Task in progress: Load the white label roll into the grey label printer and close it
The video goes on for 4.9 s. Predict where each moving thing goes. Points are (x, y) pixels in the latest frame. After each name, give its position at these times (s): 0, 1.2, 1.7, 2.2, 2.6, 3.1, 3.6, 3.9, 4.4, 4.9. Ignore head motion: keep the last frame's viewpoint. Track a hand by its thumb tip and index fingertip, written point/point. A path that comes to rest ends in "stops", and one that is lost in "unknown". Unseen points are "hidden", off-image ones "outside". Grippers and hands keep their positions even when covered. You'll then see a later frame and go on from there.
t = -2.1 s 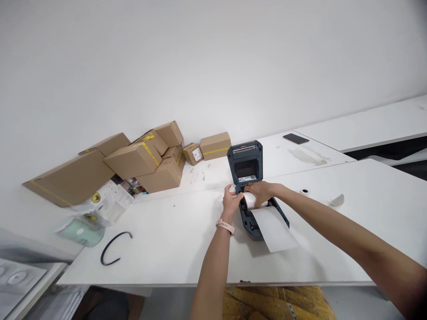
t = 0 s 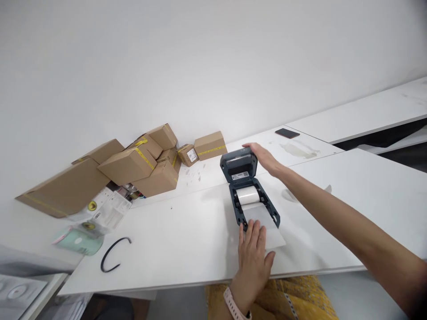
left hand: (271, 252)/(269, 228) (265, 248)/(265, 238) (245, 213)/(238, 203) (241, 226)/(233, 220) (267, 233)/(275, 249) (271, 234)/(274, 252) (227, 230)/(237, 229) (225, 218)/(231, 206) (228, 218)/(232, 207) (235, 218)/(231, 208)
right hand: (251, 144)/(242, 147) (269, 207)/(272, 199) (269, 205)/(269, 198) (275, 208)/(276, 195) (279, 220)/(263, 210) (278, 221)/(264, 209) (261, 216)/(253, 205) (261, 217)/(252, 206) (257, 216)/(251, 206) (274, 208)/(267, 195)

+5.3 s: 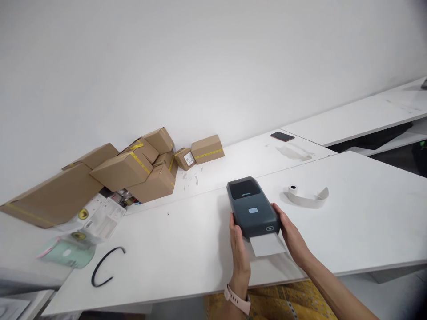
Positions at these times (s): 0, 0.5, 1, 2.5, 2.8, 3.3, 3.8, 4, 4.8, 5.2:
grey label printer: (252, 207) (251, 207) (250, 206) (250, 207) (250, 204) (248, 202) stops
left hand: (234, 226)/(230, 214) (233, 226)/(230, 214) (240, 228)/(231, 216) (238, 230)/(229, 218) (234, 218)/(225, 205) (229, 195)/(225, 189) (233, 196)/(229, 193) (232, 196)/(230, 192) (231, 196)/(224, 189) (231, 196)/(224, 188)
right hand: (281, 212)/(272, 202) (278, 215)/(272, 203) (258, 207)/(265, 195) (266, 207)/(267, 198) (264, 195)/(263, 185) (246, 150)/(243, 152) (251, 156)/(257, 147) (245, 192)/(239, 183) (247, 207)/(234, 194) (249, 209)/(234, 196)

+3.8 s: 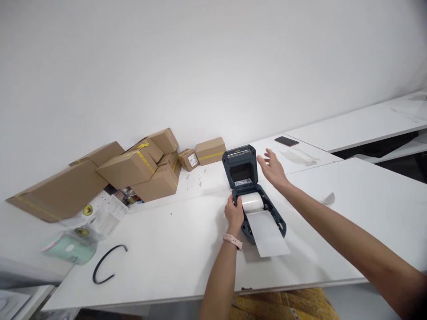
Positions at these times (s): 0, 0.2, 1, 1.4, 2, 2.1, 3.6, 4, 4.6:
large white label roll: (251, 202) (252, 203) (249, 202) (249, 203) (297, 198) (292, 198) (288, 199) stops
small white label roll: (299, 196) (299, 196) (299, 196) (299, 196) hidden hidden hidden (251, 202) (252, 202)
right hand: (260, 158)/(265, 150) (252, 194)/(246, 186) (253, 209)/(240, 196) (255, 212)/(240, 198) (307, 204)/(285, 186) (301, 205)/(283, 189) unknown

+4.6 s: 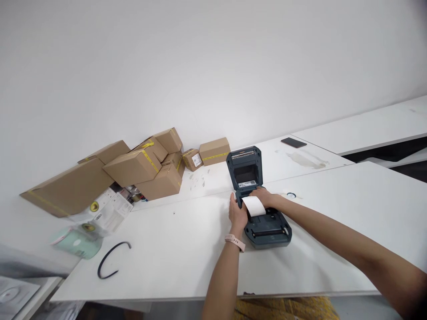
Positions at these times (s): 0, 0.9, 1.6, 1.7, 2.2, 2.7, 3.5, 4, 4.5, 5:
grey label printer: (258, 203) (257, 203) (258, 202) (258, 202) (258, 202) (260, 207) (261, 211) stops
left hand: (244, 201)/(233, 193) (246, 200)/(238, 195) (269, 249)/(273, 238) (269, 245)/(274, 242) (268, 244)/(275, 246) (267, 245)/(273, 246) (264, 247)/(274, 249) (264, 249)/(275, 253) (253, 232)/(238, 216) (257, 220)/(244, 209)

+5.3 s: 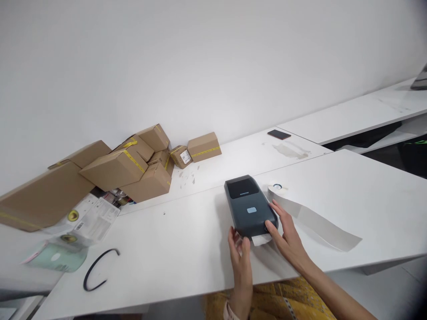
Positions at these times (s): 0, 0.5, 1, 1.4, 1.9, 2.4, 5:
grey label printer: (250, 206) (249, 207) (249, 206) (248, 206) (248, 205) (250, 204) (244, 196)
left hand: (244, 236)/(233, 227) (262, 236)/(272, 244) (264, 236)/(272, 248) (252, 250)/(262, 268) (239, 224)/(229, 211) (241, 224)/(228, 211) (231, 195)/(223, 187)
right hand: (268, 221)/(269, 203) (271, 218)/(258, 206) (272, 217)/(260, 206) (259, 224)/(252, 212) (257, 219)/(251, 211) (278, 213)/(273, 198) unknown

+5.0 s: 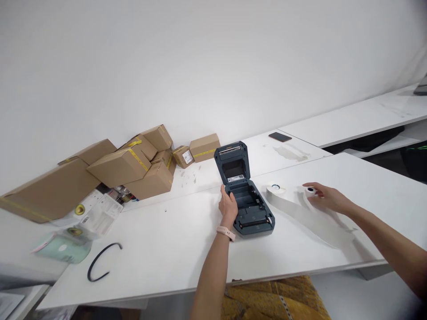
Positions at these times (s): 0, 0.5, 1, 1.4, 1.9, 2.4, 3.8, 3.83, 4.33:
large white label roll: (276, 194) (277, 193) (257, 195) (239, 196) (239, 199) stops
left hand: (231, 194)/(223, 186) (230, 194)/(223, 186) (230, 194)/(221, 187) (232, 194)/(227, 186) (234, 194)/(235, 193) (232, 194)/(225, 182) (232, 194)/(230, 188) stops

